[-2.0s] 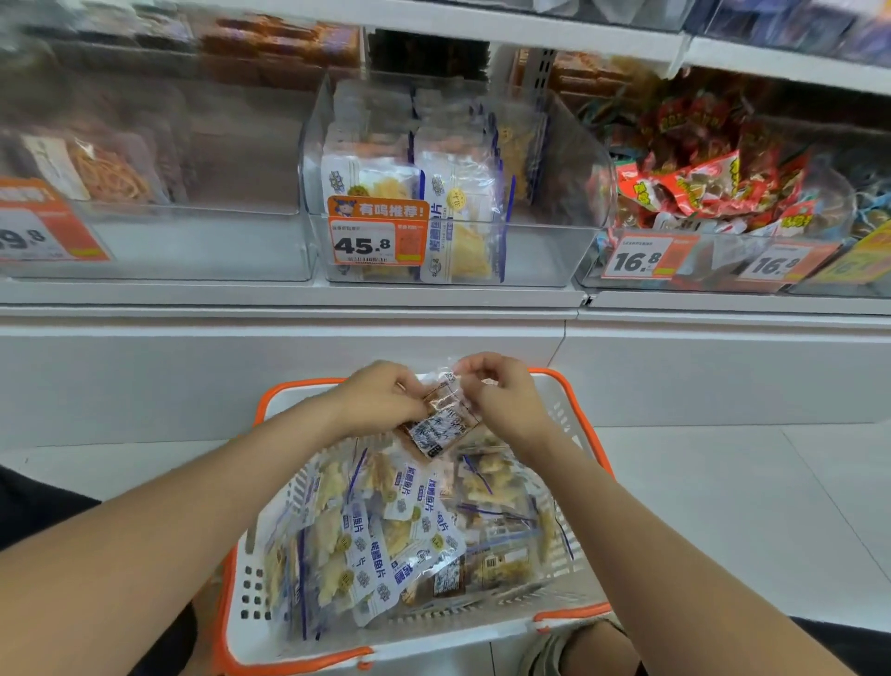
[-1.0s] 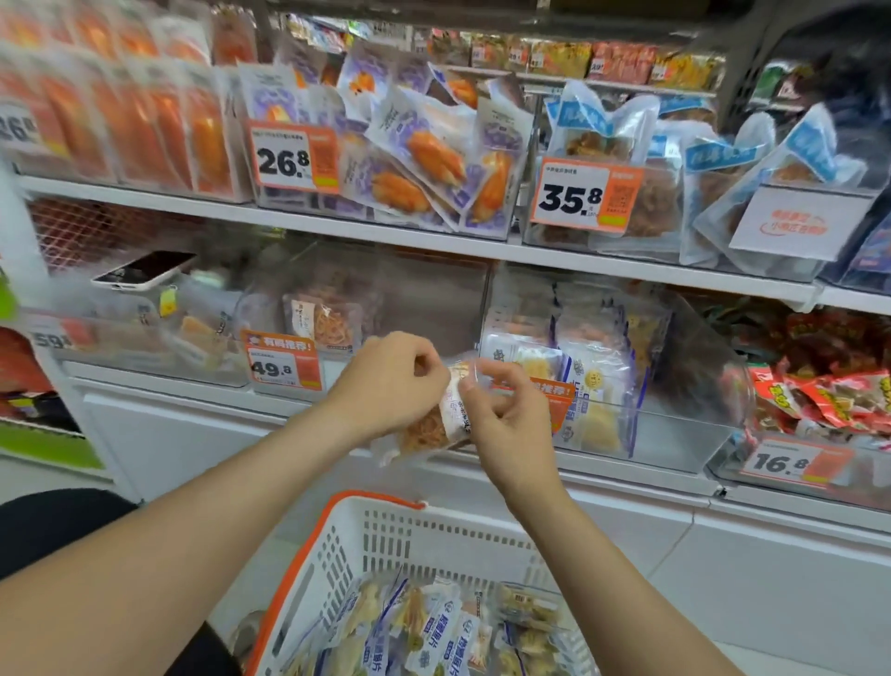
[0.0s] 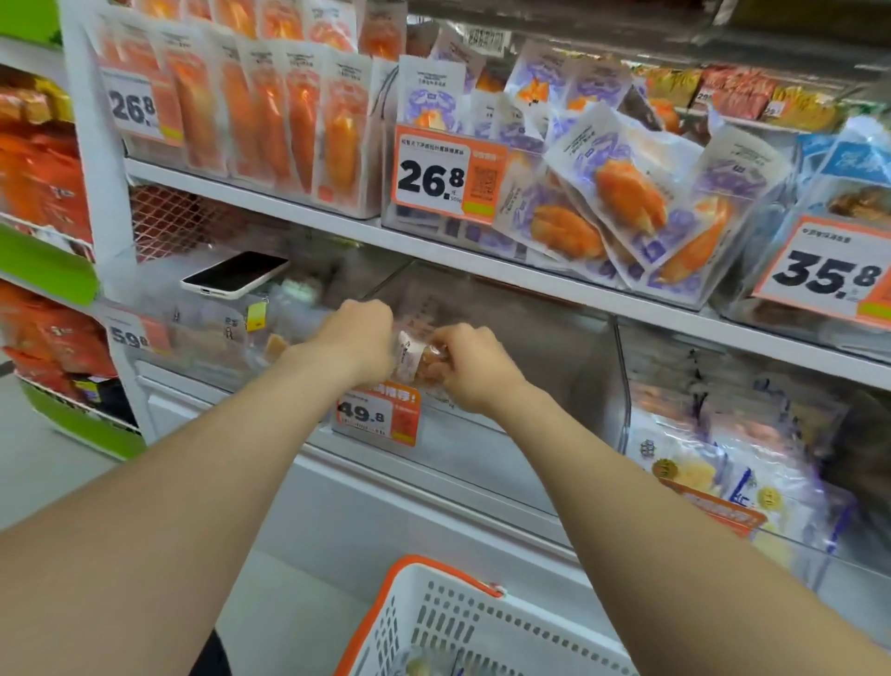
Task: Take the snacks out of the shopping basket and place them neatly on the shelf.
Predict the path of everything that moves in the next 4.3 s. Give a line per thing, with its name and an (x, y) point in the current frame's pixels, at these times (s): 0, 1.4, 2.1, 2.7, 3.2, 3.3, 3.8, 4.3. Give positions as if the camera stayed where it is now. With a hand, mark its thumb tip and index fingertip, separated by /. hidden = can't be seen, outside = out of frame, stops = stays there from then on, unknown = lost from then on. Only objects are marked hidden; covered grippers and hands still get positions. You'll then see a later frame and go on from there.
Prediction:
clear packet of shredded squid: hidden hidden hidden hidden outside outside (582, 657) (551, 553)
left hand: (375, 357)/(379, 349) (465, 374)/(467, 368) outside outside outside outside (575, 630)/(562, 593) (567, 481)/(526, 469)
right hand: (438, 370)/(442, 370) (496, 400)/(492, 397) outside outside outside outside (639, 622)/outside (580, 567)/(551, 576)

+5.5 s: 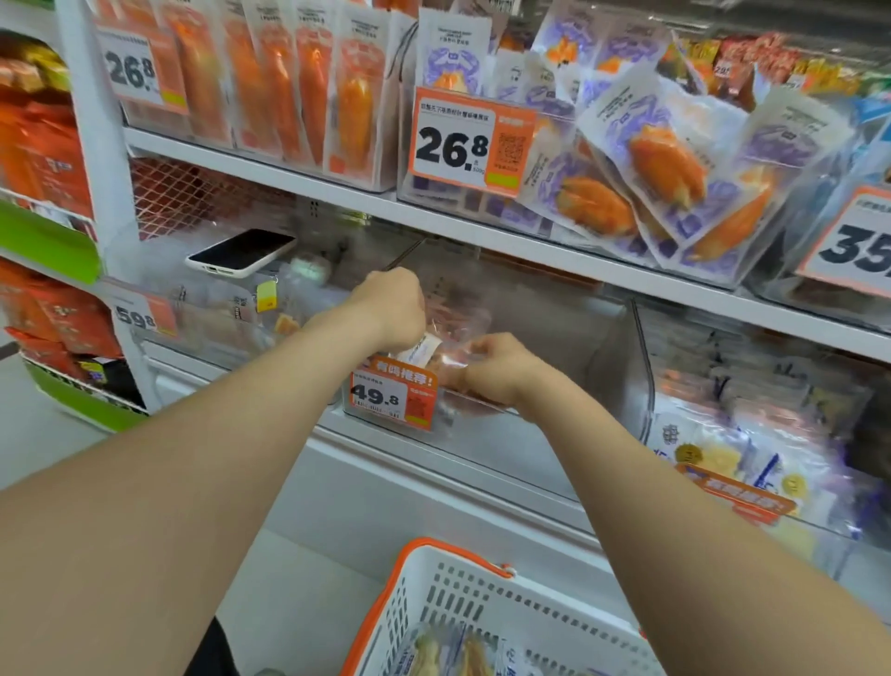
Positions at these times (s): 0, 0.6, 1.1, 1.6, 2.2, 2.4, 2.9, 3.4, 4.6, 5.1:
clear packet of shredded squid: (436, 357) (449, 348) (441, 345) (440, 344) (396, 342) stops
white and blue cod fillet packet: hidden hidden hidden hidden hidden hidden outside outside outside (848, 427)
left hand: (397, 312)/(412, 323) (422, 337)/(444, 323) (402, 333)/(412, 319) (402, 329)/(423, 315) (563, 422)/(539, 415) (558, 562)/(529, 548) (517, 605)/(510, 620) (525, 582)/(555, 589) outside (880, 492)/(845, 453)
right hand: (438, 379)/(455, 368) (429, 390)/(441, 366) (421, 368)/(472, 330) (409, 366)/(447, 367) (573, 440)/(549, 415) (602, 564)/(573, 555) outside (566, 647)/(559, 663) outside outside/(870, 424)

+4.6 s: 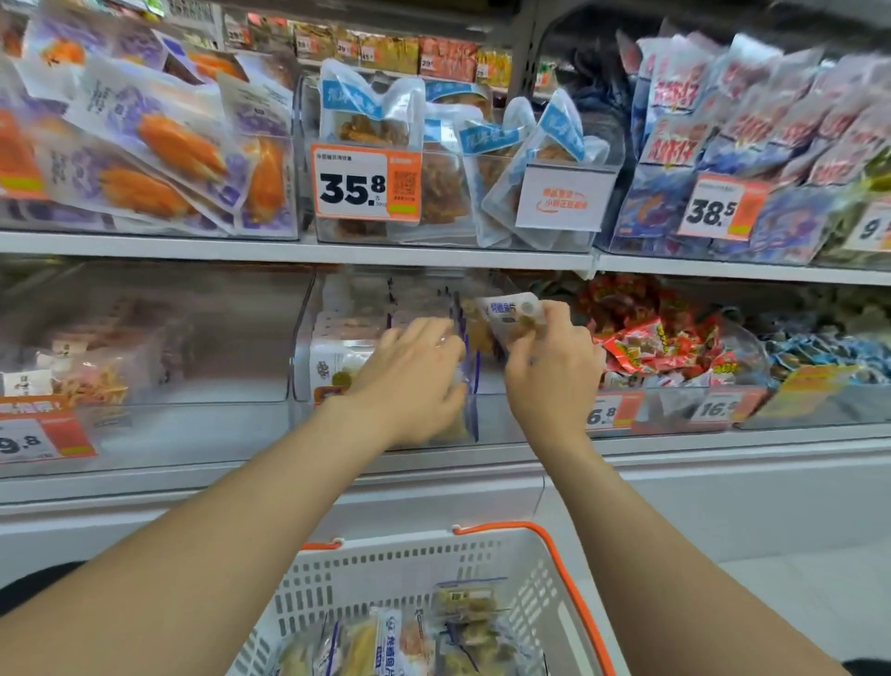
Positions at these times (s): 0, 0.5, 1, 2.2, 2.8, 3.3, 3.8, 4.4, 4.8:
white and blue cod fillet packet: (510, 318) (476, 320) (477, 322) (463, 312) (476, 307) (479, 317) stops
white and blue cod fillet packet: hidden hidden hidden hidden hidden (491, 642) (491, 642) (444, 612) (454, 516)
left hand: (462, 378)/(458, 353) (466, 356)/(451, 338) (442, 391)/(447, 342) (445, 387)/(436, 351) (465, 360)/(458, 332) (448, 527)/(433, 517) (427, 578)/(419, 576) (387, 548)/(417, 555) (440, 551)/(431, 526)
right hand: (533, 340)/(535, 320) (502, 330)/(486, 313) (499, 323)/(480, 291) (483, 330)/(492, 298) (492, 344)/(486, 333) (475, 411)/(479, 411) (538, 652)/(518, 634) (467, 567)/(444, 572) (480, 479)/(471, 508)

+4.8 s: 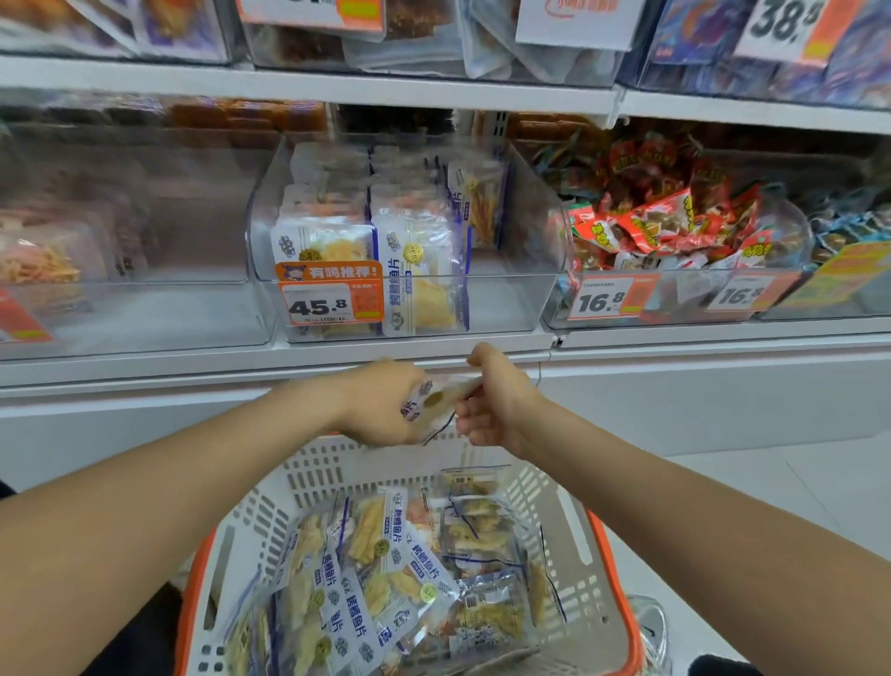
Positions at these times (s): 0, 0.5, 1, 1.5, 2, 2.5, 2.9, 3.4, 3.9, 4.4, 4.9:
white and blue cod fillet packet: (439, 401) (463, 262) (490, 200) (469, 213) (470, 201) (460, 197) (454, 195) (471, 195) (474, 210) stops
white and blue cod fillet packet: hidden hidden hidden hidden hidden hidden hidden hidden (480, 511) (480, 511) (453, 464)
left hand: (425, 435)/(416, 412) (468, 306)/(457, 279) (454, 258)/(423, 276) (455, 271)/(429, 196) (450, 282)/(414, 224) (438, 285)/(405, 216) (443, 280)/(405, 234) (455, 226)/(440, 199) (439, 396)/(431, 391) (432, 443)/(416, 444) (424, 508)/(431, 446)
right hand: (470, 367)/(460, 395) (479, 274)/(483, 242) (531, 208)/(521, 193) (494, 206)/(477, 159) (484, 208)/(487, 157) (484, 193)/(489, 177) (469, 212)/(470, 146) (488, 195)/(488, 207) (471, 391)/(485, 399) (517, 514)/(494, 497) (468, 429)/(468, 439)

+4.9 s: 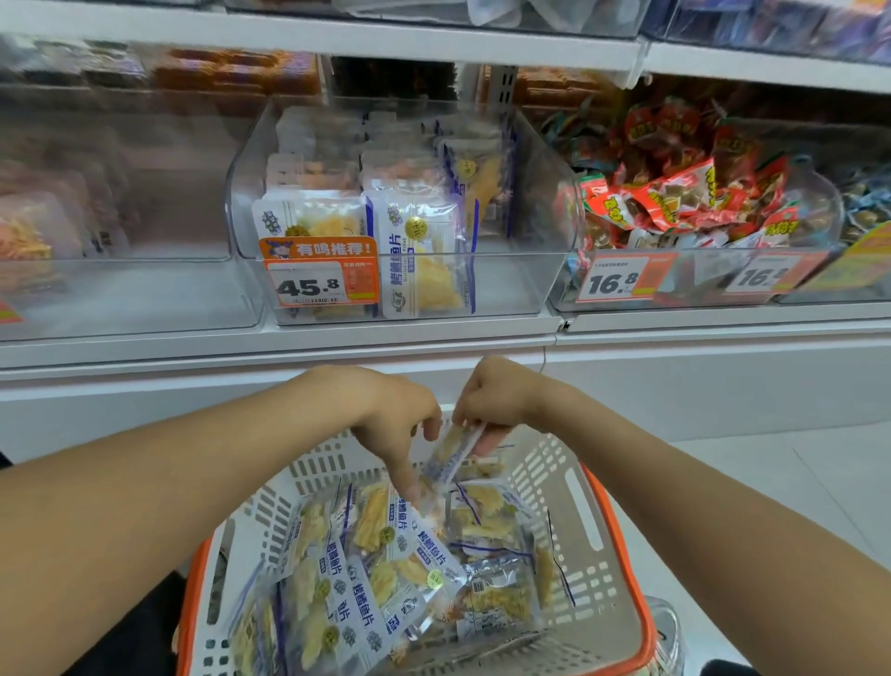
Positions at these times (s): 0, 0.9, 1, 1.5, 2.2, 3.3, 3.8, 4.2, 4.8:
white and blue cod fillet packet: (452, 453) (498, 189) (514, 131) (478, 175) (463, 180) (472, 183) (485, 167) (478, 163) (462, 174)
left hand: (422, 500)/(430, 434) (485, 225)/(449, 186) (468, 209)/(441, 149) (452, 247)/(420, 178) (437, 283)/(402, 193) (444, 179)/(378, 195) (407, 164)/(377, 155) (396, 164)/(359, 134) (400, 166)/(376, 128)
right hand: (469, 417)/(469, 426) (508, 187)/(508, 185) (543, 129)/(542, 122) (518, 172)/(500, 156) (484, 199)/(461, 122) (490, 202)/(486, 191) (460, 173)/(431, 191) (467, 142)/(468, 157) (461, 154)/(465, 135)

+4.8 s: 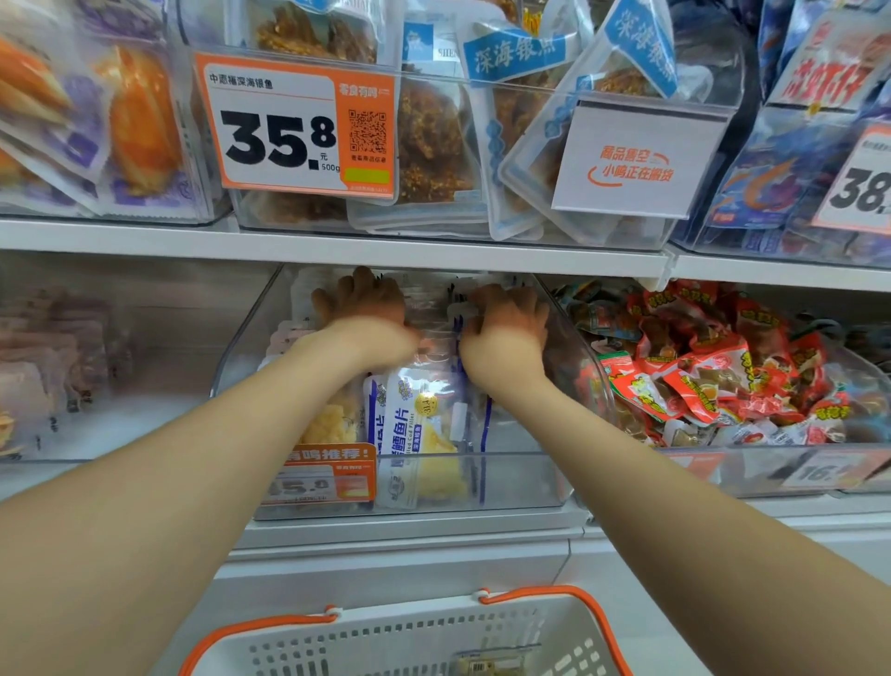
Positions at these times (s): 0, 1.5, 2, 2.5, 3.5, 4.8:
white and blue cod fillet packet: (475, 339) (498, 345) stops
left hand: (410, 333)/(389, 293) (335, 395)/(353, 378) (334, 408)/(343, 401) (397, 432)/(364, 409) (401, 479)/(351, 352) (455, 601)/(455, 573)
right hand: (474, 324)/(479, 303) (479, 429)/(489, 430) (475, 428)/(483, 425) (441, 449)/(469, 415) (435, 415)/(467, 356) (472, 560)/(473, 592)

